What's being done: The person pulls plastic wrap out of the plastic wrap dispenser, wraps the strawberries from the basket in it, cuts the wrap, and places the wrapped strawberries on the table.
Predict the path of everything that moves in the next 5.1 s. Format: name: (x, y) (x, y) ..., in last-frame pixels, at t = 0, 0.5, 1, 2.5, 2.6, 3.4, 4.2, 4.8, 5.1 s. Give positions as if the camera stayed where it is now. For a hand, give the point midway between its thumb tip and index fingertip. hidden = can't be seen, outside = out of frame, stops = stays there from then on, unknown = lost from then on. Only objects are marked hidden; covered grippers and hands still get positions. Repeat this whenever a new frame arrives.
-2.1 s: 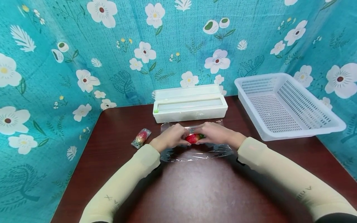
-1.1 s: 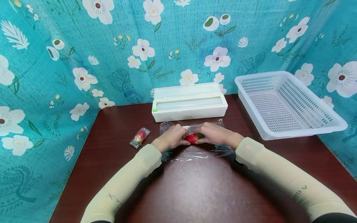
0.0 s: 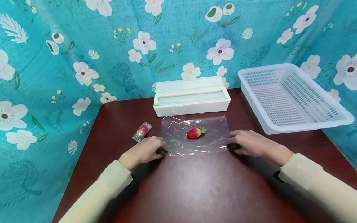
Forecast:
sheet of clear plastic wrap: (196, 136) (196, 135) (196, 132) (195, 129) stops
left hand: (168, 155) (167, 153) (166, 148) (167, 143) (167, 141) (165, 134) (167, 131) (171, 133) (171, 132)
right hand: (234, 148) (233, 146) (235, 144) (234, 133) (234, 132) (229, 127) (226, 126) stops

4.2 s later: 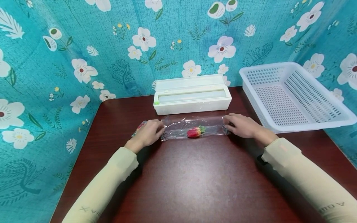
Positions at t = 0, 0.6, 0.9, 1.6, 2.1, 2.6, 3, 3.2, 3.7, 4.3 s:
left hand: (167, 130) (171, 132) (171, 131) (171, 129) (171, 131) (171, 128) (171, 128) (172, 130) (172, 133) (177, 136)

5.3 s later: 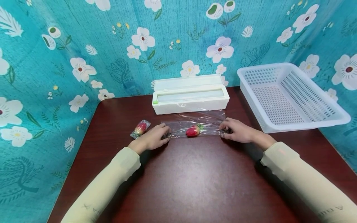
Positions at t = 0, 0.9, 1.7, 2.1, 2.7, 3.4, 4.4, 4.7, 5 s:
red strawberry with green leaves: (194, 131) (194, 131) (193, 128) (194, 127) (192, 123) (191, 121) stops
sheet of clear plastic wrap: (194, 126) (194, 126) (193, 124) (194, 123) (193, 121) stops
left hand: (173, 136) (168, 134) (168, 133) (168, 131) (168, 122) (168, 120) (185, 126) (183, 125) (179, 126)
right hand: (224, 133) (226, 132) (227, 129) (227, 127) (227, 122) (224, 117) (208, 123) (209, 124) (214, 124)

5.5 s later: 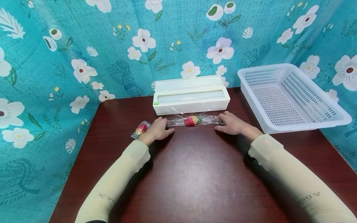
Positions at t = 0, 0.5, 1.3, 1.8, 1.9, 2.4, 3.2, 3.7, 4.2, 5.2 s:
left hand: (173, 129) (167, 118) (163, 100) stops
right hand: (220, 125) (221, 122) (185, 106) (165, 103) (162, 103) (159, 105) (167, 104) (200, 100) (216, 100) (226, 97)

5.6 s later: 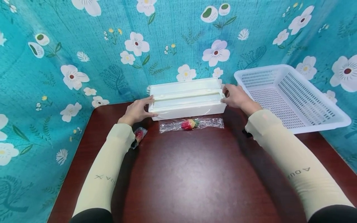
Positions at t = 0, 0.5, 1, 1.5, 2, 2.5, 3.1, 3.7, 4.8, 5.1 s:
red strawberry with green leaves: (190, 125) (190, 125) (190, 125) (190, 125) (190, 125) (190, 125) (187, 123) (190, 136) (191, 143) (191, 143)
sheet of clear plastic wrap: (191, 125) (191, 125) (191, 125) (187, 124) (188, 125) (187, 123) (189, 122) (191, 131) (193, 137) (193, 138)
right hand: (226, 96) (226, 98) (227, 98) (212, 127) (212, 131) (211, 126) (216, 126) (229, 137) (235, 146) (231, 144)

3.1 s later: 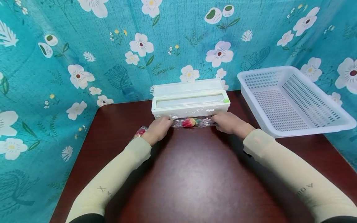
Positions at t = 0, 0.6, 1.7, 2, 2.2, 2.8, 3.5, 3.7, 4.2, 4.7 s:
red strawberry with green leaves: (190, 123) (192, 136) (194, 143) (193, 143) (193, 142) (194, 145) (194, 143) (193, 139) (192, 136) (191, 135)
sheet of clear plastic wrap: (192, 122) (194, 131) (195, 137) (195, 138) (195, 137) (197, 139) (196, 139) (195, 137) (194, 136) (193, 135)
left hand: (172, 126) (171, 140) (168, 148) (170, 149) (169, 146) (169, 145) (168, 145) (168, 141) stops
right hand: (218, 126) (231, 138) (237, 147) (233, 145) (233, 145) (235, 146) (233, 142) (233, 138) (229, 132) (227, 128)

